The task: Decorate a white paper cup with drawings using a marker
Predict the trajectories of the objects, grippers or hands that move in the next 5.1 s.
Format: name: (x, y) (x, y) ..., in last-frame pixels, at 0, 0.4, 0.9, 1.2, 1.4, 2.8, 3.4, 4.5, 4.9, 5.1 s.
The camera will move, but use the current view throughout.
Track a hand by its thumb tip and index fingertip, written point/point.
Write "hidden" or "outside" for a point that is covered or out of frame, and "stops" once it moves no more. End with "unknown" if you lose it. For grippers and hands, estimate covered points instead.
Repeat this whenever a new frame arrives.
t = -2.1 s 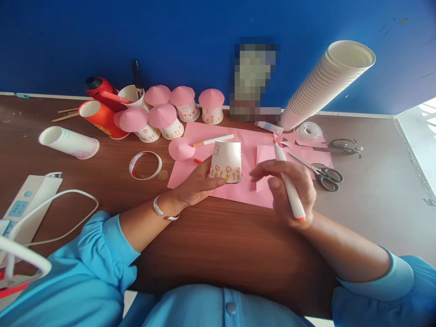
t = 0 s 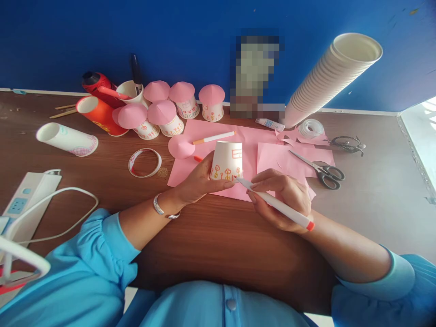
white paper cup with flower and window drawings: (227, 161) (227, 162) (228, 161) (227, 161) (228, 161) (227, 161) (227, 161) (236, 163) (229, 163) (228, 161)
white marker with red end: (275, 203) (275, 203) (273, 203) (273, 203) (273, 203) (273, 203) (273, 204) (270, 166) (271, 169) (291, 187)
left hand: (236, 183)/(232, 160) (237, 183)/(232, 160) (237, 184)/(231, 161) (237, 184)/(231, 160) (237, 184)/(232, 161) (236, 184)/(232, 161) (237, 184)/(232, 160) (237, 195)/(239, 155) (240, 189)/(234, 162) (236, 186)/(232, 158)
right hand: (251, 192)/(250, 194) (250, 192)/(250, 195) (249, 191)/(251, 195) (249, 191)/(251, 195) (249, 191)/(251, 195) (249, 191)/(251, 195) (250, 193)/(250, 197) (236, 186)/(251, 152) (241, 188)/(257, 150) (271, 191)/(262, 163)

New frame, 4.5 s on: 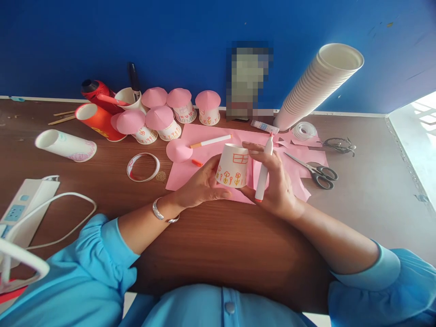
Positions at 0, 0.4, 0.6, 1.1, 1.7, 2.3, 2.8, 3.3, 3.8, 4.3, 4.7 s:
white paper cup with flower and window drawings: (232, 166) (225, 166) (225, 164) (224, 163) (224, 164) (224, 164) (224, 163) (224, 163) (225, 163) (231, 167) (224, 159)
white marker with red end: (264, 168) (265, 171) (283, 189) (269, 204) (266, 203) (266, 202) (266, 202) (267, 204) (275, 179) (262, 169) (275, 163)
left hand: (234, 197)/(235, 158) (236, 191)/(231, 165) (233, 188)/(229, 161) (235, 186)/(228, 161) (236, 187)/(229, 160) (235, 187)/(229, 160) (236, 186)/(229, 160) (235, 187)/(229, 161) (230, 185)/(232, 159) (231, 193)/(237, 163) (222, 178)/(232, 160)
right hand: (233, 188)/(246, 156) (237, 190)/(251, 154) (265, 193)/(256, 166) (248, 195)/(246, 194) (246, 194)/(243, 195) (247, 192)/(244, 193) (247, 192)/(245, 193) (246, 193)/(244, 195) (251, 188)/(253, 163) (231, 193)/(244, 153) (249, 174)/(263, 140)

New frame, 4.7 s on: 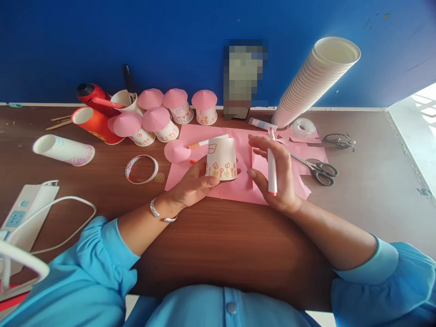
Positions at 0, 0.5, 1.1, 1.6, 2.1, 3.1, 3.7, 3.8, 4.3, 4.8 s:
white paper cup with flower and window drawings: (221, 159) (217, 155) (212, 154) (219, 165) (222, 169) (222, 169) (221, 165) (221, 166) stops
white marker with red end: (272, 162) (267, 157) (236, 166) (241, 160) (242, 159) (243, 166) (243, 170) (243, 169) (241, 173) (241, 172)
left hand: (219, 179)/(229, 160) (208, 173)/(226, 156) (197, 171)/(226, 151) (201, 179)/(232, 162) (206, 185)/(233, 167) (208, 182)/(233, 169) (212, 176)/(234, 160) (213, 177)/(234, 159) (215, 181)/(231, 160) (216, 181)/(232, 163)
right hand: (246, 173)/(259, 139) (247, 163)/(253, 140) (240, 175)/(230, 152) (239, 174)/(228, 154) (238, 172)/(230, 155) (240, 170)/(236, 164) (241, 171)/(237, 166) (240, 171)/(238, 167) (240, 173)/(236, 169) (241, 172)/(235, 169)

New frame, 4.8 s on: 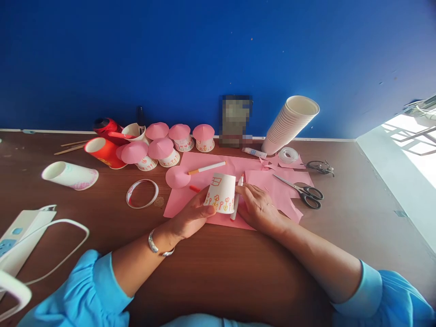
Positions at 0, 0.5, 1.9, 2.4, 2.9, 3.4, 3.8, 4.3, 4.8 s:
white paper cup with flower and window drawings: (221, 193) (214, 182) stops
white marker with red end: (237, 197) (248, 196) (249, 142) (248, 136) (248, 136) (249, 136) (246, 141) (253, 134) (250, 136)
left hand: (215, 208)/(228, 189) (208, 194)/(220, 179) (210, 194)/(221, 174) (210, 193)/(221, 174) (210, 193)/(222, 175) (210, 194)/(221, 175) (210, 194)/(222, 175) stops
right hand: (237, 197)/(231, 194) (247, 192)/(233, 186) (251, 142)/(238, 139) (251, 138)/(239, 133) (253, 138)/(240, 130) (252, 134)/(241, 129) (250, 140)/(236, 136) (253, 135)/(241, 128) (252, 138)/(239, 130)

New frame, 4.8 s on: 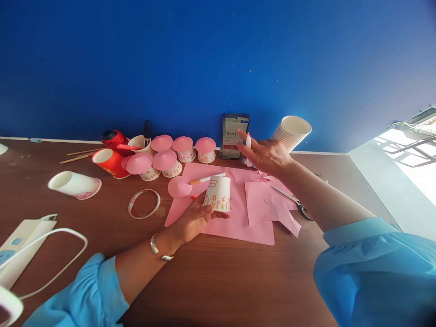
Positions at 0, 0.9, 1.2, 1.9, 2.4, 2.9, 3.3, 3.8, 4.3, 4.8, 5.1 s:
white paper cup with flower and window drawings: (217, 194) (218, 194) (218, 194) (219, 195) (223, 203) (224, 203) (219, 195) (224, 204) (219, 197) (218, 197) (215, 193)
white marker with red end: (249, 150) (248, 153) (276, 182) (271, 210) (251, 209) (253, 213) (265, 207) (253, 210) (269, 217) (278, 210) (267, 205)
left hand: (213, 206)/(225, 187) (212, 206)/(223, 187) (212, 206)/(222, 186) (219, 214)/(224, 190) (223, 220)/(228, 198) (228, 223)/(227, 194) (217, 211)/(225, 192) (226, 227)/(230, 198) (221, 216)/(225, 195) (218, 216)/(225, 198) (217, 210)/(221, 195)
right hand: (250, 152)/(239, 144) (252, 154)/(237, 147) (265, 177)/(250, 166) (253, 206)/(250, 188) (229, 224)/(237, 190) (230, 227)/(239, 193) (242, 218)/(250, 188) (229, 225)/(236, 191) (252, 225)/(251, 192) (272, 196)/(250, 196) (259, 196)/(247, 197)

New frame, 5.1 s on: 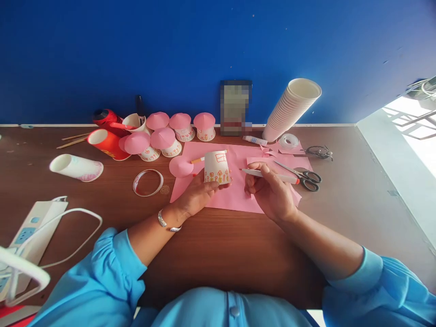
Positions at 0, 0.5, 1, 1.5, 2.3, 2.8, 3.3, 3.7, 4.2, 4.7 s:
white marker with red end: (270, 175) (265, 179) (268, 178) (257, 176) (266, 177) (262, 181) (263, 182) (261, 180) (267, 174) (253, 176)
left hand: (219, 183)/(224, 170) (222, 190)/(228, 176) (223, 187)/(231, 175) (225, 192)/(230, 175) (220, 184)/(228, 174) (225, 196)/(229, 175) (226, 198)/(230, 178) (224, 192)/(228, 172) (225, 191)/(224, 166) (214, 185)/(233, 180)
right hand: (262, 166)/(249, 170) (257, 168)/(248, 175) (261, 173)/(257, 180) (249, 172)/(245, 179) (250, 175)/(249, 178) (244, 182)/(245, 184) (244, 181)/(245, 185) (246, 179)/(246, 184) (256, 164)/(248, 162) (229, 199)/(239, 158)

